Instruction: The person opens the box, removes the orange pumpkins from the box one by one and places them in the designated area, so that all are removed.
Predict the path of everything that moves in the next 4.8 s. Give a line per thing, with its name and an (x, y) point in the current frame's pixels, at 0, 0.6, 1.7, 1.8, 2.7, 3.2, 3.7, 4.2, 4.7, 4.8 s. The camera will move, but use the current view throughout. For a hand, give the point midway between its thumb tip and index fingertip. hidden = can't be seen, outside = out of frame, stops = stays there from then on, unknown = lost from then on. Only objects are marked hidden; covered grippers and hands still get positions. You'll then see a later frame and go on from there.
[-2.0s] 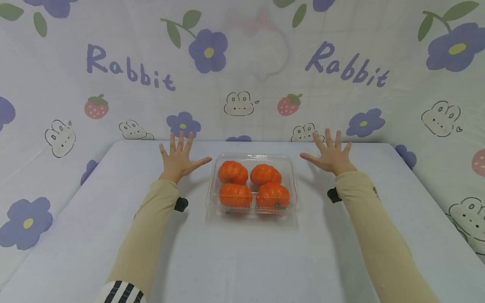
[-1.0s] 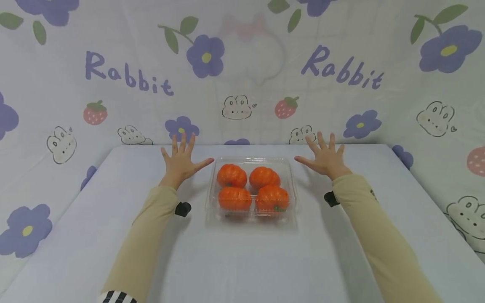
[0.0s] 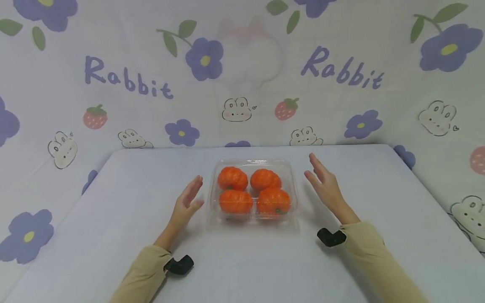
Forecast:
left hand: (210, 185) (220, 193) (225, 196) (225, 196) (223, 198) (222, 198) (221, 197) (225, 202) stops
right hand: (306, 162) (297, 184) (291, 195) (291, 195) (291, 196) (292, 196) (292, 195) (295, 185) (298, 160) (296, 153)

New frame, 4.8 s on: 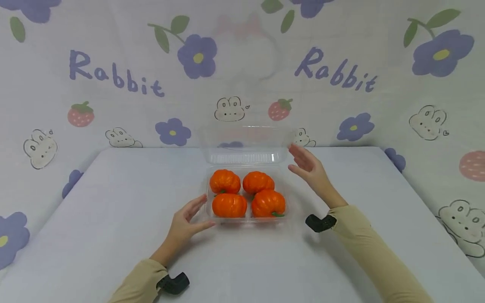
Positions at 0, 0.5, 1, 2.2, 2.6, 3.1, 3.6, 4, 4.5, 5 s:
right hand: (290, 155) (285, 145) (278, 147) (279, 162) (280, 161) (282, 159) (280, 180) (283, 188) (274, 198) (271, 199)

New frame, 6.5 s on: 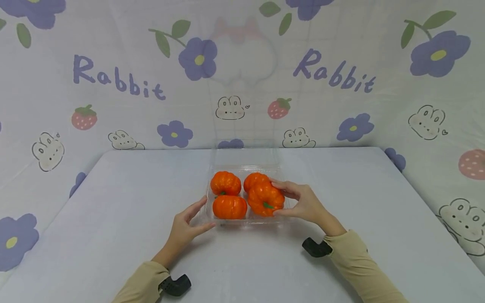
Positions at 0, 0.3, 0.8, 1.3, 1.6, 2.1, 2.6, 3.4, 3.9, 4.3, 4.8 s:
small orange pumpkin: (266, 199) (269, 198) (278, 188) (291, 177) (304, 176) (309, 180) (308, 184) stops
right hand: (275, 196) (277, 193) (286, 184) (300, 174) (311, 173) (315, 176) (314, 179) (316, 178) (319, 173) (323, 169) (312, 163)

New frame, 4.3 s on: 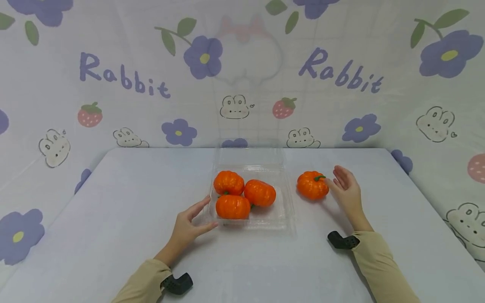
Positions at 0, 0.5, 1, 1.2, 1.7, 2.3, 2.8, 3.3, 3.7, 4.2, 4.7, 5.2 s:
small orange pumpkin: (260, 193) (260, 193) (260, 193) (260, 193) (260, 193) (260, 193) (262, 189) (263, 189) (267, 188) (268, 189) (268, 189) (273, 192)
right hand: (327, 170) (316, 164) (291, 163) (278, 167) (263, 186) (258, 194) (263, 189) (268, 188) (271, 188) (273, 187) (275, 186) (279, 186)

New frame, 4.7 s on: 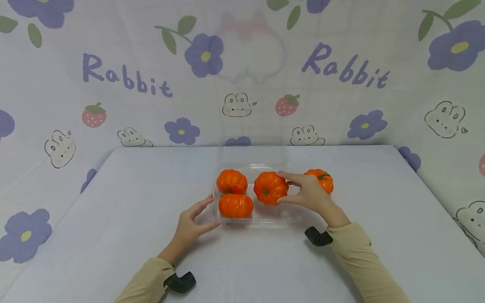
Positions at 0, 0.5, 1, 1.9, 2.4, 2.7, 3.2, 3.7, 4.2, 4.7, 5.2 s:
small orange pumpkin: (271, 189) (276, 191) (283, 184) (319, 166) (350, 161) (361, 166) (361, 179) (353, 184) stops
right hand: (278, 185) (283, 185) (290, 180) (327, 167) (356, 165) (366, 168) (364, 178) (356, 182) stops

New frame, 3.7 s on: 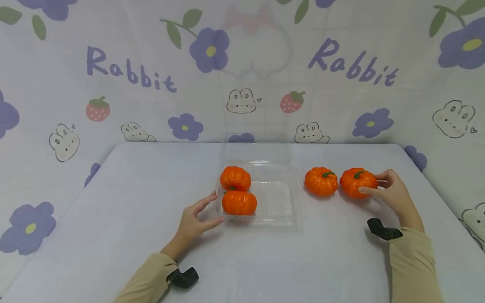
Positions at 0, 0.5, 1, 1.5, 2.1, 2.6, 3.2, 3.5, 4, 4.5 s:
right hand: (361, 181) (358, 176) (360, 179) (360, 179) (365, 168) (337, 162) (304, 166) (293, 173) (270, 180) (254, 190)

